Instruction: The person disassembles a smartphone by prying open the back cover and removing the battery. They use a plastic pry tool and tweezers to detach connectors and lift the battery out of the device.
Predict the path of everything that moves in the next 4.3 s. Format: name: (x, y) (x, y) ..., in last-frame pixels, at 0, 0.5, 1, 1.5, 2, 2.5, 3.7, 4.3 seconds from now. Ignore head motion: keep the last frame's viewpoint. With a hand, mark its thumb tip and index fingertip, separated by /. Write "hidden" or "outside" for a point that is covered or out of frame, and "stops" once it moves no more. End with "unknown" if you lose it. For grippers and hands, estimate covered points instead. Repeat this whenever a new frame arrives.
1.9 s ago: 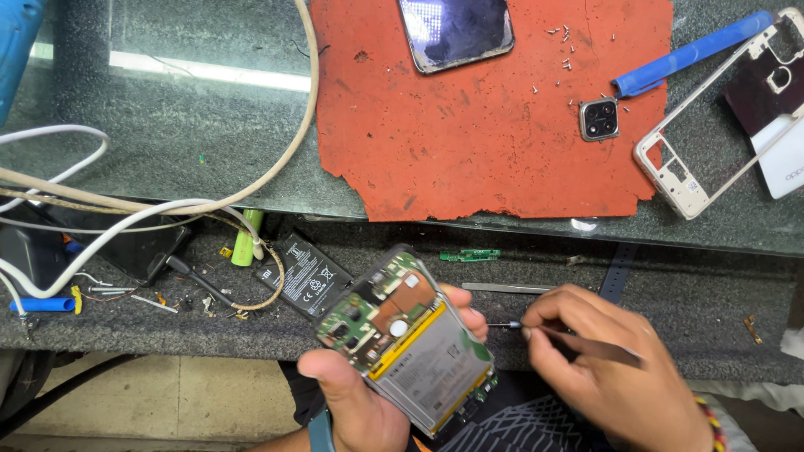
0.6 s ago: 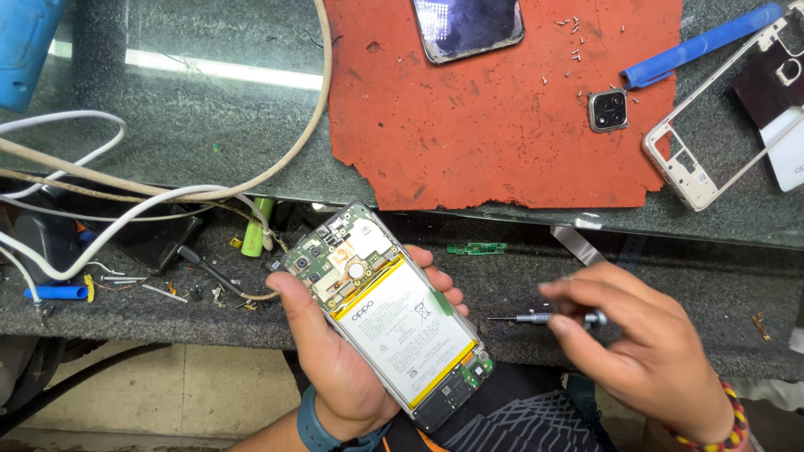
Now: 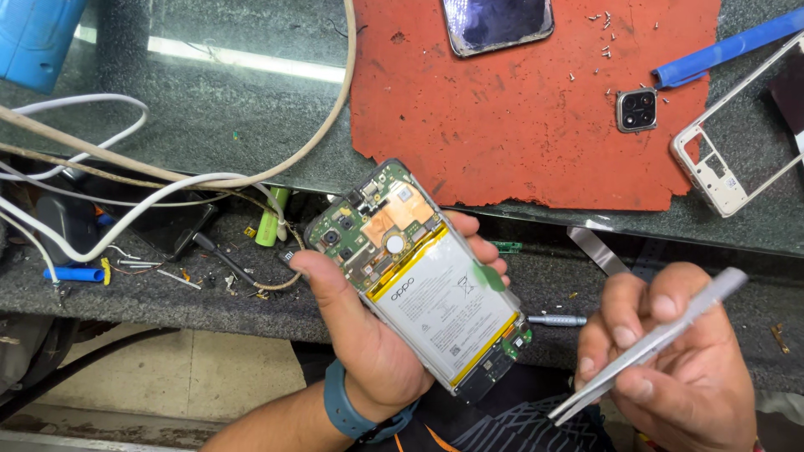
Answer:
opened Oppo smartphone: (418, 280) (415, 275) (438, 282) (448, 307) (457, 325) (456, 332) (462, 322) (477, 323)
metal tweezers: (649, 345) (646, 368) (548, 402) (525, 416) (544, 432) (550, 437) hidden hidden
left hand: (286, 264)/(457, 220) (290, 318)/(427, 209) (351, 370)/(457, 225) (414, 348)/(482, 256) (458, 328)/(488, 255) (465, 323)/(492, 254) (475, 362)/(489, 266) (519, 376)/(494, 265)
right hand: (628, 372)/(656, 310) (633, 365)/(600, 400) (479, 377)/(481, 343) (462, 375)/(462, 361) (472, 392)/(505, 388) (477, 387)/(521, 403) (485, 378)/(526, 404) (493, 385)/(533, 401)

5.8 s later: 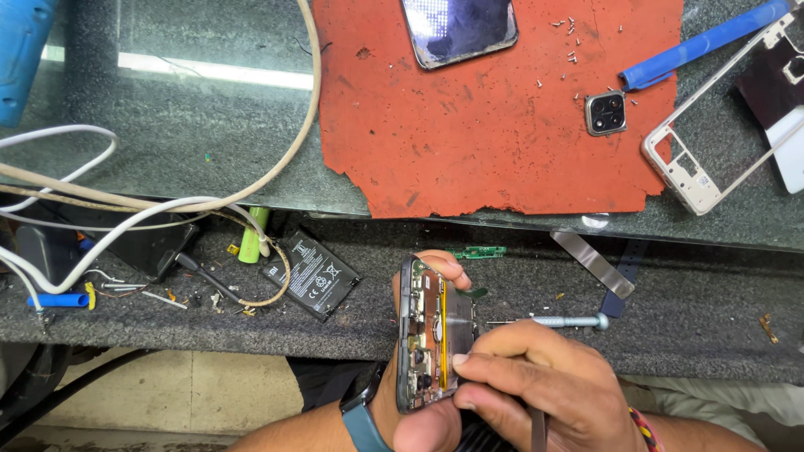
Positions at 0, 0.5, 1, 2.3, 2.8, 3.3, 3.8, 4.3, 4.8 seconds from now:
opened Oppo smartphone: (436, 333) (447, 339) (429, 325) (421, 328) (408, 318) (409, 306) (403, 311) (386, 293) (389, 300)
metal tweezers: (538, 429) (501, 418) (505, 431) (491, 428) (484, 426) (476, 425) (469, 424) (469, 434) (508, 441)
left hand: (472, 415)/(466, 336) (473, 312)/(461, 284) (433, 270)/(442, 261) (372, 400)/(430, 265) (366, 380)/(427, 261) (347, 368)/(419, 241) (349, 405)/(424, 262) (319, 379)/(401, 249) (300, 392)/(404, 241)
right hand: (462, 397)/(461, 361) (469, 401)/(478, 391) (455, 389)/(466, 372) (462, 397)/(470, 388) (455, 387)/(461, 369) (453, 426)/(474, 422) (452, 376)/(455, 358) (450, 390)/(460, 370) (456, 383)/(457, 368)

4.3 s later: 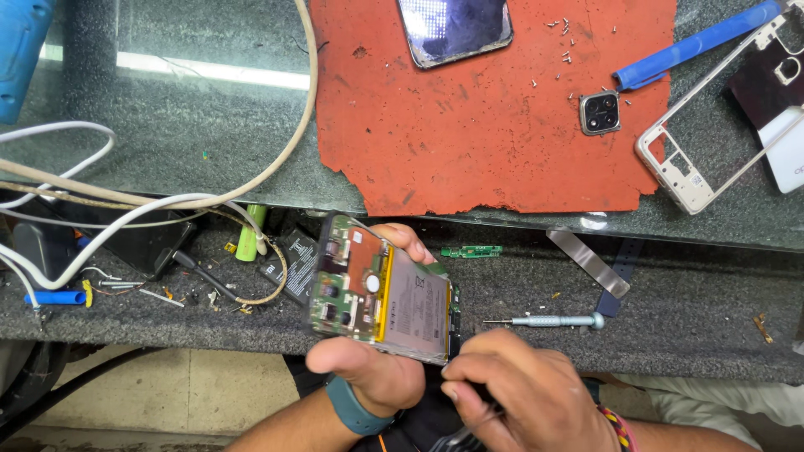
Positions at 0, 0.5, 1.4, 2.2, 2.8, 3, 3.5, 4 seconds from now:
opened Oppo smartphone: (383, 291) (386, 298) (434, 335) (454, 381) (456, 409) (455, 407) (442, 391) (423, 357)
metal tweezers: (467, 432) (506, 438) (488, 377) (497, 430) (493, 436) (492, 438) (488, 443) hidden
left hand: (317, 376)/(399, 248) (298, 389)/(402, 239) (444, 409)/(475, 333) (446, 450)/(462, 375) (478, 418)/(497, 403) (460, 413)/(487, 397) (458, 396)/(480, 397) (395, 410)/(442, 363)
right hand: (448, 388)/(457, 368) (455, 381)/(455, 366) (466, 370)/(497, 361) (487, 434)/(507, 415) outside/(551, 444) outside/(555, 445) (492, 448)/(503, 419) outside

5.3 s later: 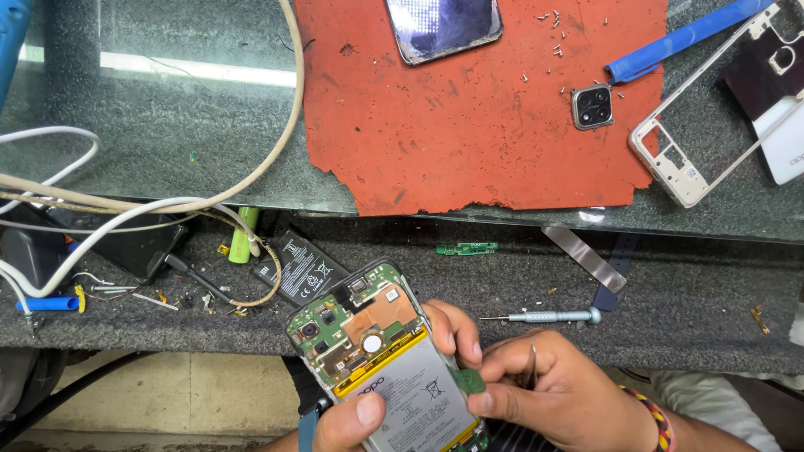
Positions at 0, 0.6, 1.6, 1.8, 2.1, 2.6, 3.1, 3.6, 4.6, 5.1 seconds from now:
opened Oppo smartphone: (389, 370) (402, 379) (418, 337) (409, 325) (403, 308) (410, 298) (387, 294) (392, 293) (385, 271) (390, 246)
metal tweezers: (530, 369) (582, 343) (592, 344) (630, 347) (605, 371) (573, 432) (573, 420) (554, 427) (567, 396) (545, 401)
left hand: (372, 396)/(444, 340) (381, 412)/(455, 347) (317, 352)/(460, 280) (306, 333)/(452, 265) (293, 318)/(445, 250) (309, 310)/(447, 239) (288, 340)/(415, 226) (287, 357)/(425, 229) (281, 323)/(406, 194) (322, 314)/(412, 171)
right hand: (477, 404)/(469, 407) (562, 327)/(510, 359) (593, 345)/(540, 372) (678, 316)/(592, 357) (542, 406)/(569, 358) (489, 430)/(526, 405) (500, 410)/(544, 389) (484, 421)/(516, 400) (489, 383)/(498, 364) (474, 381)/(496, 362)

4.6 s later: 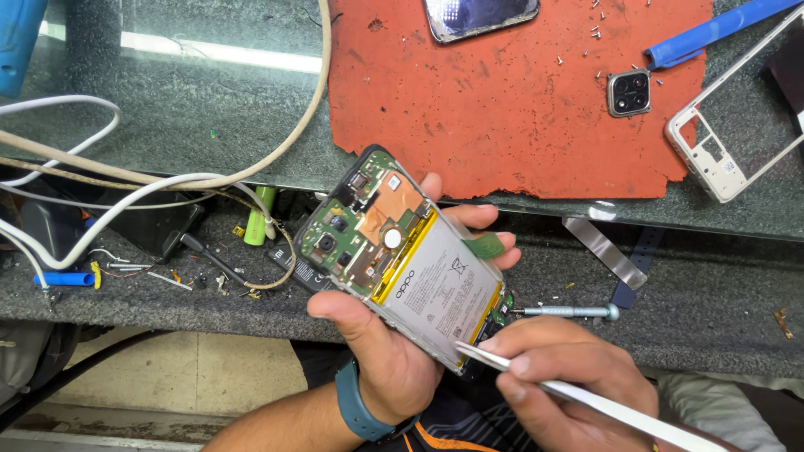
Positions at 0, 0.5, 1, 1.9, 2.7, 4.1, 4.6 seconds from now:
opened Oppo smartphone: (408, 261) (418, 235) (419, 226) (397, 220) (388, 252) (358, 317) (355, 334)
metal tweezers: (590, 399) (570, 404) (594, 399) (593, 390) (605, 378) (558, 408) (511, 390)
left hand: (302, 309)/(430, 183) (348, 302)/(440, 159) (449, 336)/(443, 170) (447, 331)/(414, 154) (451, 345)/(397, 184) (441, 347)/(356, 198) (447, 374)/(344, 239)
right hand: (508, 381)/(518, 362) (494, 379)/(519, 361) (514, 377)/(548, 356) (523, 371)/(553, 373) (524, 370)/(558, 354) (501, 396)/(511, 372) (502, 417)/(480, 372)

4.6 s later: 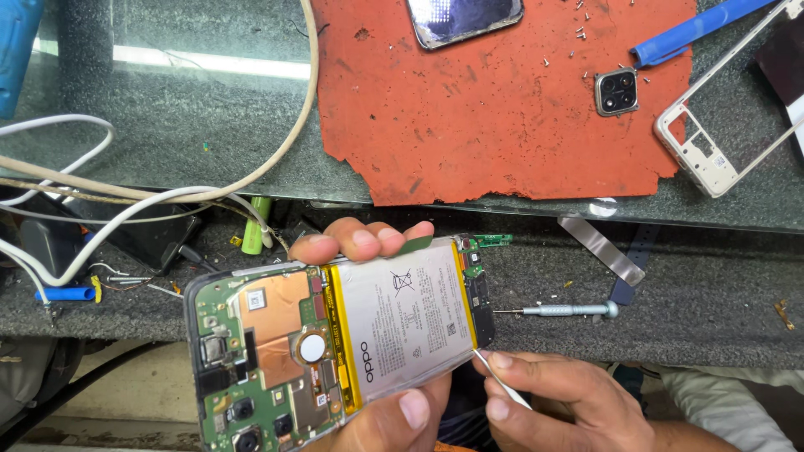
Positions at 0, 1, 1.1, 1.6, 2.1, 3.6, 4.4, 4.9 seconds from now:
opened Oppo smartphone: (342, 339) (476, 313) (476, 322) (495, 330) (489, 325) (471, 298) (471, 353) (470, 356)
metal tweezers: (509, 388) (693, 300) (688, 322) (695, 354) (731, 329) (533, 244) stops
left hand: (432, 375)/(330, 246) (422, 358)/(437, 265) (439, 355)/(435, 261) (456, 350)/(484, 261) (465, 317)/(478, 258) (455, 346)/(479, 209) (490, 427)/(501, 312) (491, 429)/(499, 315)
right hand: (500, 415)/(477, 372) (573, 282)/(590, 272) (564, 299)/(576, 290) (558, 328)/(584, 314) (631, 309)/(661, 284) (447, 401)/(493, 374) outside/(543, 440) outside/(551, 441)

